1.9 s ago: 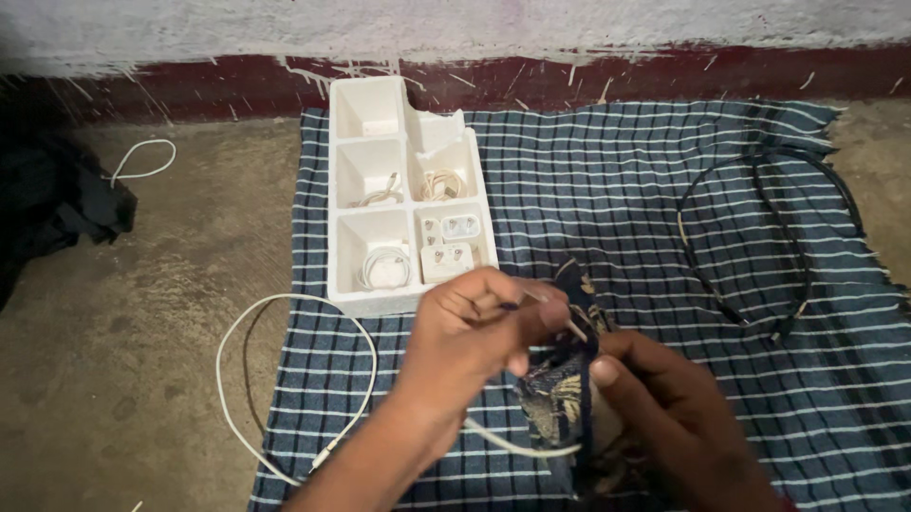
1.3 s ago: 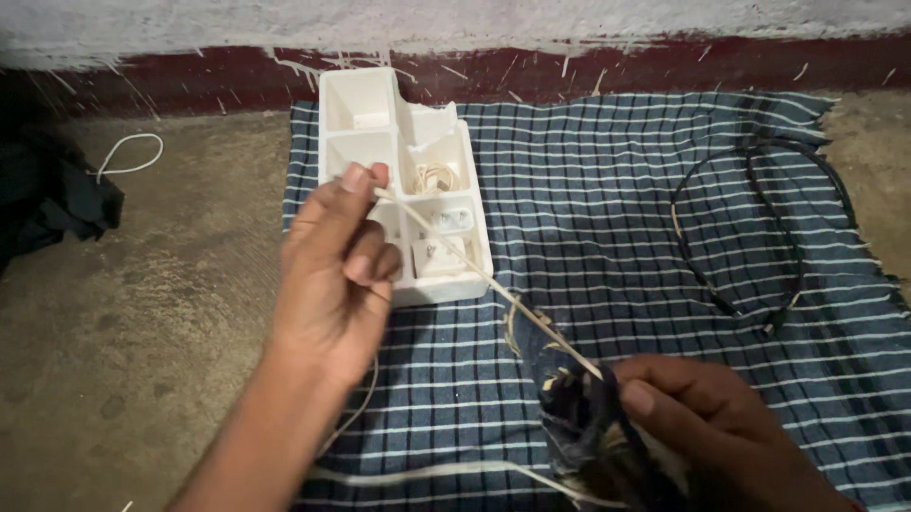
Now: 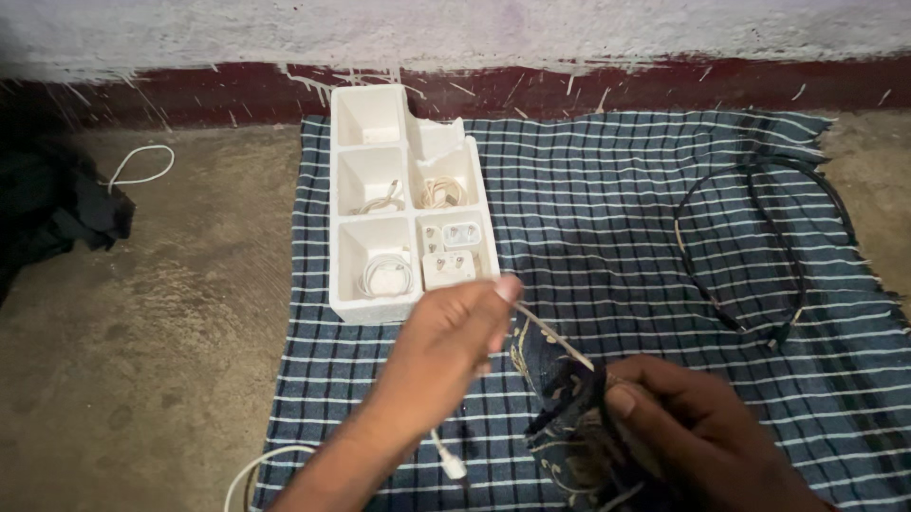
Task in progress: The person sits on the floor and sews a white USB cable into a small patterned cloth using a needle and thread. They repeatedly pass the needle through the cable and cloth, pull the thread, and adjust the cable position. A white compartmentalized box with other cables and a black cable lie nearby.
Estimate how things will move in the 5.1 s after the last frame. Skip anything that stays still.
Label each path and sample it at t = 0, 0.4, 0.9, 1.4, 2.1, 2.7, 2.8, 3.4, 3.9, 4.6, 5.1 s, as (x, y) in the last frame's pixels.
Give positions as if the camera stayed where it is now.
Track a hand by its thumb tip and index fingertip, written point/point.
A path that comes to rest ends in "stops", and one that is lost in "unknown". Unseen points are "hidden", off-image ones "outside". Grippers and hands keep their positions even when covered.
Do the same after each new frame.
white USB cable: (552, 336) (560, 357) (508, 334) (538, 341) (412, 300) (545, 307) (549, 311) (582, 275) (533, 362) (532, 240) (536, 317)
dark floral patterned cloth: (581, 420) (589, 428) (580, 441) (582, 423) (597, 443) (583, 423) (588, 423) (598, 416) (581, 426) (588, 424) (608, 421)
left hand: (513, 286)/(492, 352) (521, 317)/(501, 374) (553, 341)/(538, 357) (478, 304)/(482, 308) (600, 370)/(583, 357) (503, 285)/(504, 297) (499, 290)/(491, 306) (557, 346)/(552, 286) (456, 267)/(514, 257) (581, 340)/(547, 227) (580, 321)/(510, 228)
right hand: (620, 395)/(596, 403) (629, 393)/(609, 401) (602, 389)/(581, 390) (621, 382)/(603, 390) (618, 375)/(598, 373) (618, 373)/(604, 382) (626, 370)/(613, 381) (643, 340)/(630, 350) (615, 360)/(603, 362) (636, 357)/(621, 355) (665, 346)/(656, 350)

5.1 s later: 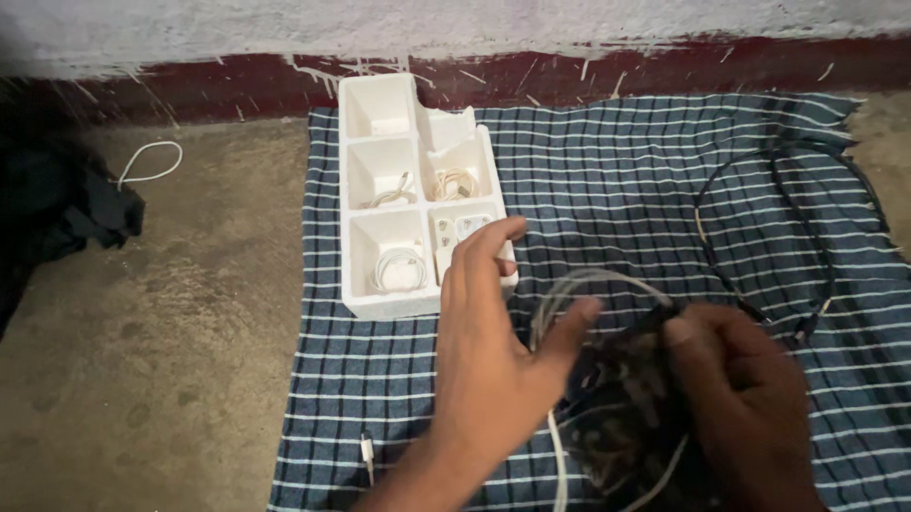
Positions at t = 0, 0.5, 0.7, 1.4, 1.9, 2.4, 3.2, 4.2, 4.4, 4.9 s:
white USB cable: (548, 306) (631, 304) (622, 308) (579, 250) (574, 260) (500, 288) (433, 259) (370, 247) (323, 250) (336, 256)
dark floral patterned cloth: (623, 410) (662, 394) (666, 393) (633, 404) (617, 414) (583, 438) (596, 416) (600, 414) (593, 416) (599, 432)
left hand: (595, 308)/(522, 214) (575, 473)/(554, 430) outside/(590, 496) (535, 344)/(493, 313) (580, 325)/(546, 203) (588, 310)/(555, 323) (556, 266)/(559, 282) (544, 267)/(541, 283) (460, 206)/(461, 232) (609, 318)/(587, 324)
right hand: (682, 334)/(672, 338) (772, 303)/(761, 313) (762, 305)/(751, 314) (702, 314)/(691, 318) (662, 326)/(661, 319) (594, 373)/(589, 350) (642, 371)/(630, 362) (639, 367)/(621, 356) (633, 371)/(623, 362) (634, 371)/(620, 355)

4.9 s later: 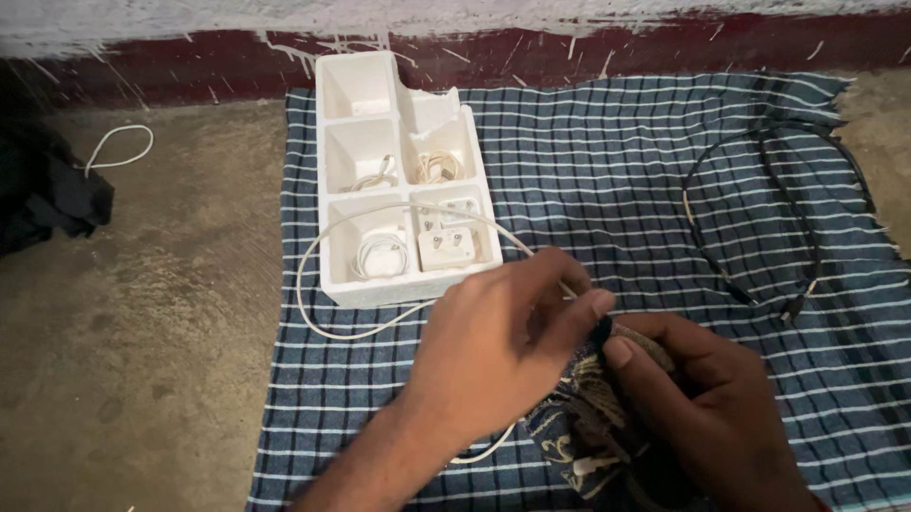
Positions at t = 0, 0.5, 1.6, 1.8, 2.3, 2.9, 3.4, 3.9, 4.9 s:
white USB cable: (316, 239) (308, 188) (300, 191) (297, 197) (293, 199) (298, 194) stops
dark floral patterned cloth: (587, 415) (575, 400) (574, 398) (576, 402) (585, 409) (595, 414) stops
left hand: (596, 300)/(574, 306) (504, 222)/(484, 237) (517, 227)/(491, 252) (560, 257)/(541, 269) (582, 292)/(554, 309) (579, 286)/(552, 302) (574, 289)/(553, 303) (601, 322)/(566, 329) (603, 313)/(570, 317)
right hand: (621, 354)/(608, 339) (609, 356)/(594, 345) (608, 360)/(598, 354) (613, 359)/(604, 352) (614, 344)/(604, 334) (640, 336)/(620, 344) (639, 330)/(617, 325) (626, 339)/(605, 333) (633, 333)/(610, 332)

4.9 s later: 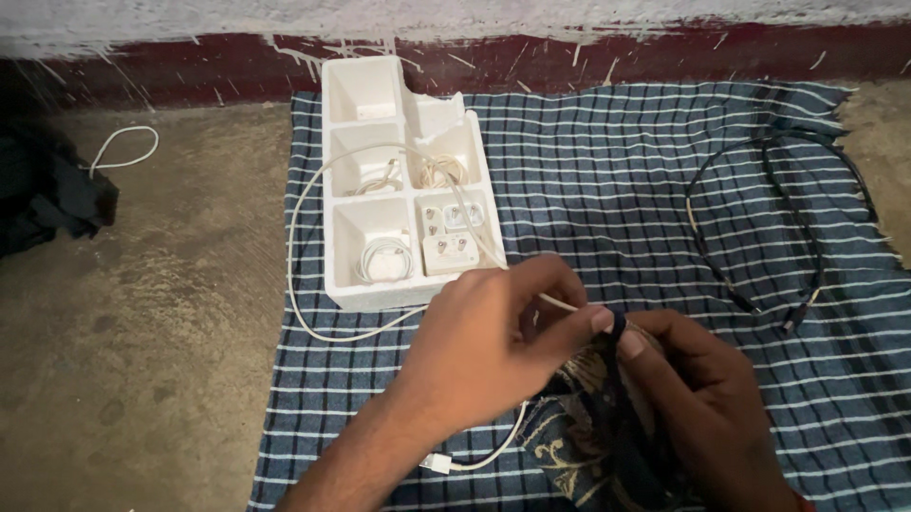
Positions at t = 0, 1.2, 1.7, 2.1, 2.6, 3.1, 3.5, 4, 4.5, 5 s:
dark floral patterned cloth: (591, 424) (596, 427) (595, 423) (596, 427) (596, 428) (599, 438) (599, 442) (603, 453) stops
left hand: (604, 320)/(571, 324) (606, 332)/(574, 339) (597, 321)/(565, 343) (604, 332)/(574, 341) (605, 324)/(570, 334) (608, 333)/(572, 341) (606, 337)/(576, 344) (622, 348)/(584, 342) (621, 344)/(582, 338) (620, 349)/(581, 347)
right hand: (633, 340)/(610, 339) (642, 337)/(621, 364) (635, 342)/(600, 349) (625, 343)/(599, 341) (629, 344)/(603, 332) (628, 340)/(602, 337) (629, 338)/(600, 330) (611, 345)/(596, 333) (608, 355)/(594, 340) (615, 354)/(596, 346)

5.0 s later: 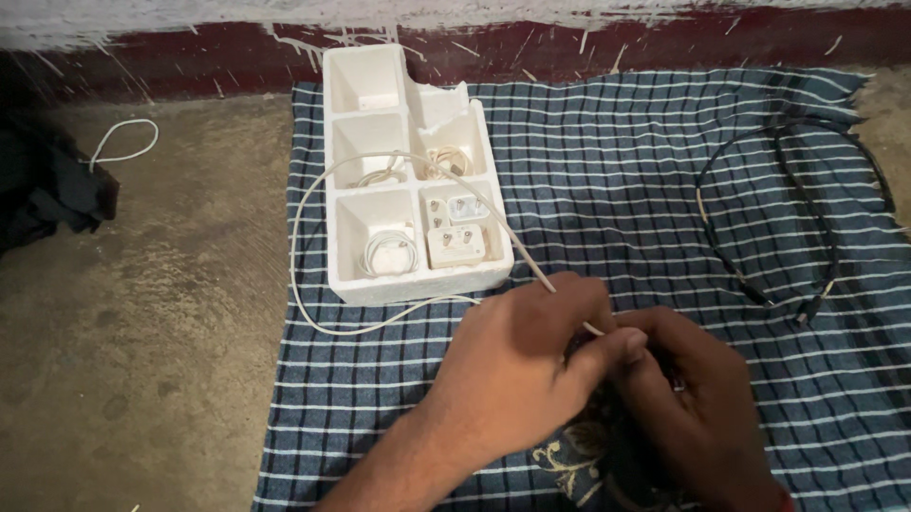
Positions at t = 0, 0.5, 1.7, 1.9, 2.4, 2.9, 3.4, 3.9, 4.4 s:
dark floral patterned cloth: (609, 448) (618, 440) (612, 439) (605, 438) (602, 433) (605, 437) (615, 434) (620, 426) (623, 416)
left hand: (635, 342)/(593, 340) (621, 350)/(609, 346) (624, 337)/(605, 337) (624, 325)/(604, 329) (619, 316)/(589, 335) (632, 324)/(601, 340) (631, 330)/(602, 344) (614, 320)/(595, 327) (612, 319)/(594, 321)
right hand: (628, 347)/(608, 338) (647, 353)/(606, 347) (642, 365)/(599, 348) (631, 357)/(594, 345) (648, 349)/(605, 332) (644, 362)/(604, 347) (657, 355)/(608, 352) (657, 336)/(624, 319) (662, 317)/(637, 306)

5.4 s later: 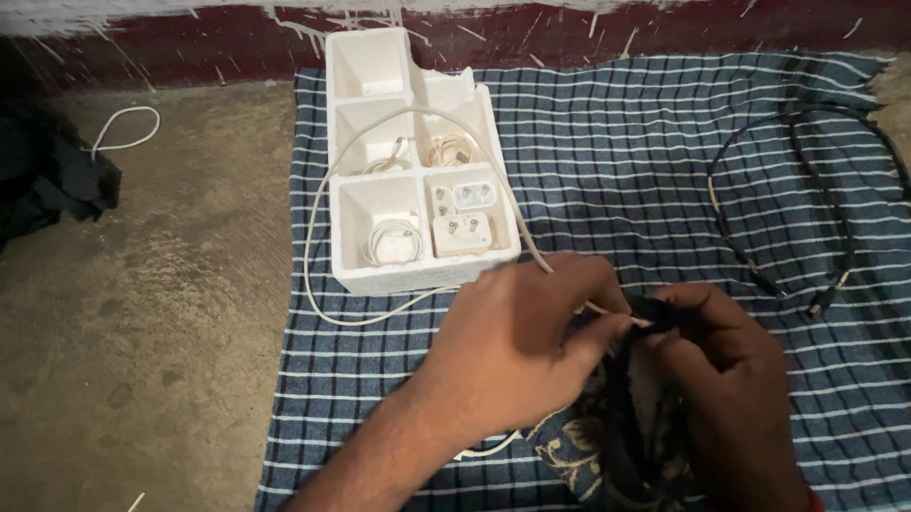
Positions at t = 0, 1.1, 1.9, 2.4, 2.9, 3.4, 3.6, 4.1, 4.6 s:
white USB cable: (322, 181) (319, 181) (318, 177) (319, 178) (318, 177) (327, 184) (335, 194) stops
dark floral patterned cloth: (626, 420) (621, 417) (637, 393) (625, 408) (662, 380) (650, 382) (675, 368) (607, 406) (588, 402)
left hand: (614, 328)/(603, 321) (612, 312)/(585, 318) (613, 312)/(577, 320) (625, 309)/(584, 316) (596, 274)/(589, 277) (641, 325)/(647, 306) (658, 394)/(663, 319) (626, 305)/(613, 255) (617, 264)/(623, 257)
right hand: (660, 340)/(649, 306) (651, 325)/(629, 308) (697, 309)/(673, 293) (657, 319)/(644, 301) (751, 289)/(738, 278) (681, 303)/(660, 293) (710, 295)/(689, 286) (650, 318)/(633, 296) (634, 328)/(606, 311)

